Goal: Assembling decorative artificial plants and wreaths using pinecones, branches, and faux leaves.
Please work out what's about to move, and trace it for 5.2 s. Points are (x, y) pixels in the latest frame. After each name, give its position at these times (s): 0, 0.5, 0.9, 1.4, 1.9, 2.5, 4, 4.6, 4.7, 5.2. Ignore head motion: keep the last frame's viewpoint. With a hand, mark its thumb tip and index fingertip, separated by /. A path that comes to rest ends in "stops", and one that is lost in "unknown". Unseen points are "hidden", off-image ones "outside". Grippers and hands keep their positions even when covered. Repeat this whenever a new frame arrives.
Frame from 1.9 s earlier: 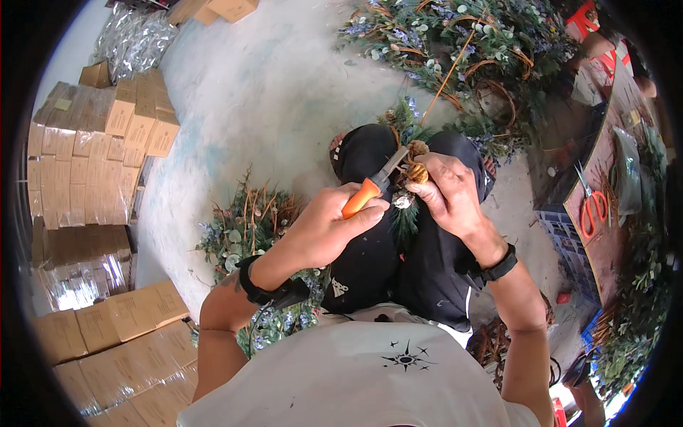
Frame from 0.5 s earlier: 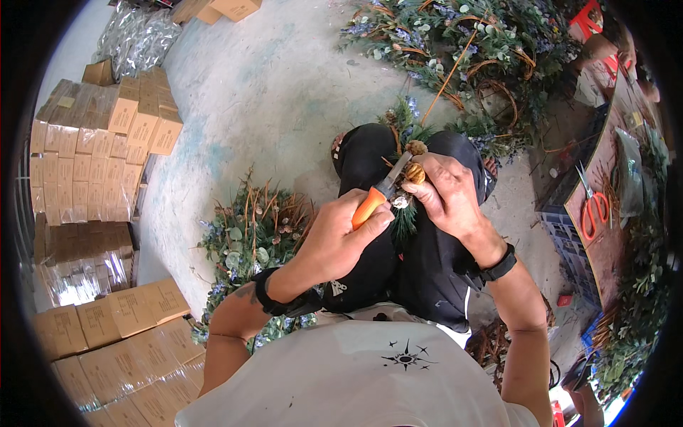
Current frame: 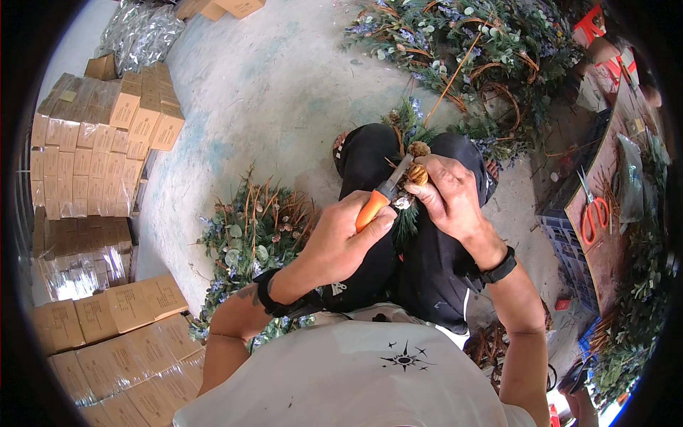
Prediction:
orange-handled pliers: (384, 192) (385, 192) (384, 191) (385, 189) (398, 187) (390, 203) (400, 200) (408, 207) (396, 192) (401, 191)
vine cone decorated with leaves and pinecones: (409, 177) (409, 177) (410, 177) (409, 179) (404, 174) (403, 172) (401, 163) (398, 163) (397, 156) (392, 154)
left hand: (390, 217)/(384, 214) (391, 216)/(388, 213) (390, 216)/(385, 209) (390, 205)/(381, 197) (396, 204)/(381, 204) (394, 227)/(387, 209) (402, 224)/(396, 219) (404, 227)/(395, 227) (401, 215)/(394, 218) (403, 215)/(394, 218)

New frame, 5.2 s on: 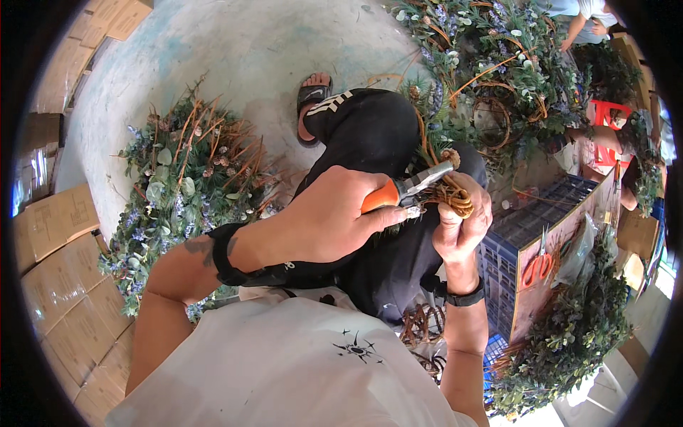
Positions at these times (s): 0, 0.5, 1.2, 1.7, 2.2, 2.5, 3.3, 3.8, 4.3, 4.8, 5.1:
orange-handled pliers: (403, 189) (405, 191) (406, 192) (413, 193) (427, 251) (452, 280) (371, 339) (494, 239) (537, 260) (522, 303) (524, 318)
vine cone decorated with leaves and pinecones: (433, 158) (432, 158) (430, 158) (434, 162) (444, 171) (444, 171) (422, 164) (418, 154) (398, 144) (385, 142) (378, 145)
left hand: (398, 218)/(383, 214) (398, 218)/(386, 214) (397, 217)/(384, 211) (398, 217)/(385, 204) (403, 259)/(414, 232) (429, 251)/(447, 207) (457, 190)/(462, 180) (432, 178)/(447, 170) (420, 166)/(439, 156) (396, 145)/(414, 126) (409, 162)/(420, 141)
right hand: (429, 203)/(454, 174) (429, 203)/(453, 174) (429, 203)/(454, 174) (435, 206)/(455, 178) (382, 280)/(434, 224) (441, 265)/(462, 232) (365, 364)/(365, 307) (452, 241)/(483, 205) (512, 267)/(541, 249) (508, 309)/(528, 297) (504, 274)/(536, 258)

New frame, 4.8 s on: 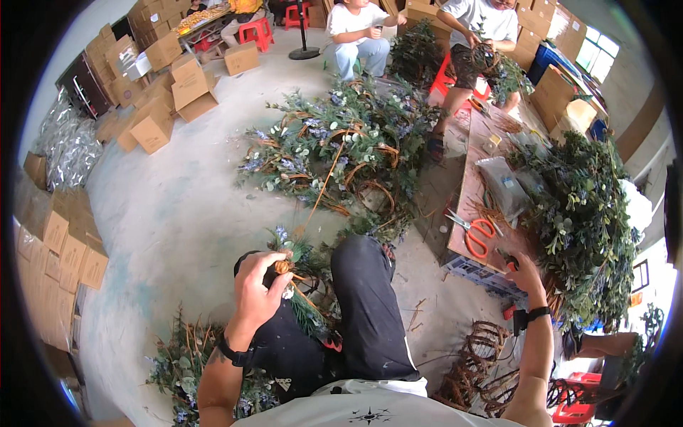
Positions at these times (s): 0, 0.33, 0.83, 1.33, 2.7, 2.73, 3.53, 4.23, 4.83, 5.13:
vine cone decorated with leaves and pinecones: (299, 275) (297, 280) (273, 281) (304, 153) (440, 171) (442, 174) (345, 133) stops
left hand: (285, 272)/(281, 257) (295, 274)/(288, 261) (246, 331)/(226, 292) (208, 322)/(205, 294) (232, 303)/(228, 293) (232, 303)/(228, 293) (241, 303)/(239, 294) (257, 278)/(255, 271) (262, 264)/(258, 257) (264, 267)/(259, 261)
right hand: (508, 277)/(512, 253) (445, 270)/(451, 236) (290, 315)/(270, 291) (274, 115)/(277, 95) (569, 24)/(559, 5) (572, 27)/(562, 8) (487, 94)/(496, 83) (452, 355)/(458, 345) (443, 339)/(447, 328) (437, 336)/(441, 324)

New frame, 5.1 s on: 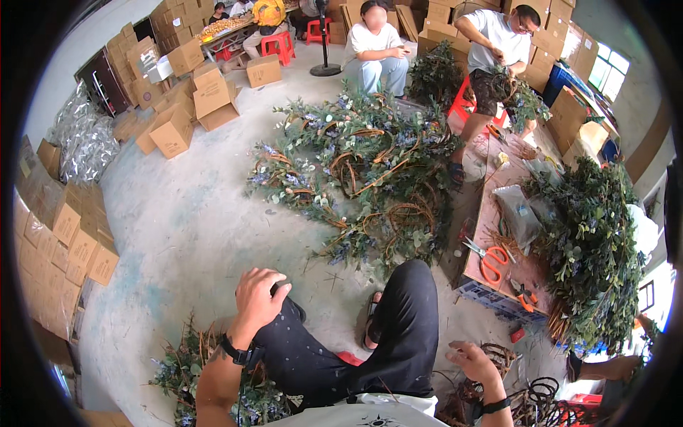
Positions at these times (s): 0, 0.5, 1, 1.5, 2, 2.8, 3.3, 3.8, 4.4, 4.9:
left hand: (288, 285)/(284, 279) (301, 301)/(297, 294) (349, 395)/(354, 386) (354, 398)/(357, 388) (351, 398)/(353, 390) (346, 399)/(348, 385) (340, 384)/(349, 377) (404, 403)/(407, 394) (384, 421)/(409, 392) outside
right hand: (448, 357)/(453, 346) (413, 377)/(410, 371) (378, 403)/(373, 399) (369, 402)/(362, 390) (362, 405)/(363, 396) (367, 397)/(367, 390) (374, 387)/(371, 386) (471, 375)/(472, 365) outside unknown

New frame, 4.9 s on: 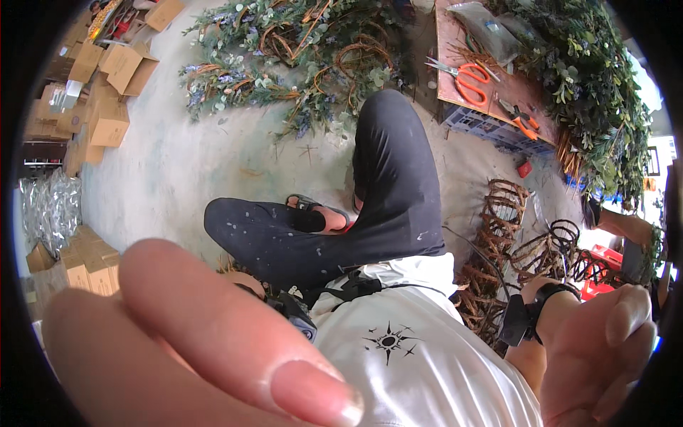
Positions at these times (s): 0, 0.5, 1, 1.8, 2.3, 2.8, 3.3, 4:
bare spiral vine cone frame: hidden (542, 276) (550, 293) (522, 249) (527, 238) (364, 140) (310, 171) (340, 171)
bare spiral vine cone frame: hidden hidden hidden hidden hidden (448, 148) (389, 170) (413, 212)

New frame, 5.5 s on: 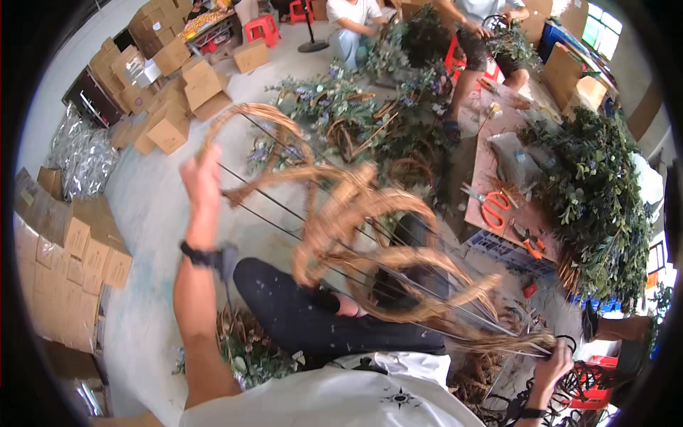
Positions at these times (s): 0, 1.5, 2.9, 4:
bare spiral vine cone frame: (357, 240) (324, 240) (353, 261) (348, 260)
bare spiral vine cone frame: (395, 262) (465, 314) stops
left hand: (213, 149)/(210, 169) (300, 227)/(295, 205) (324, 238)/(327, 232) (334, 250)/(337, 248)
right hand: (549, 358)/(561, 345) (334, 216)/(356, 198) (326, 239)/(329, 222) (323, 251)/(324, 232)

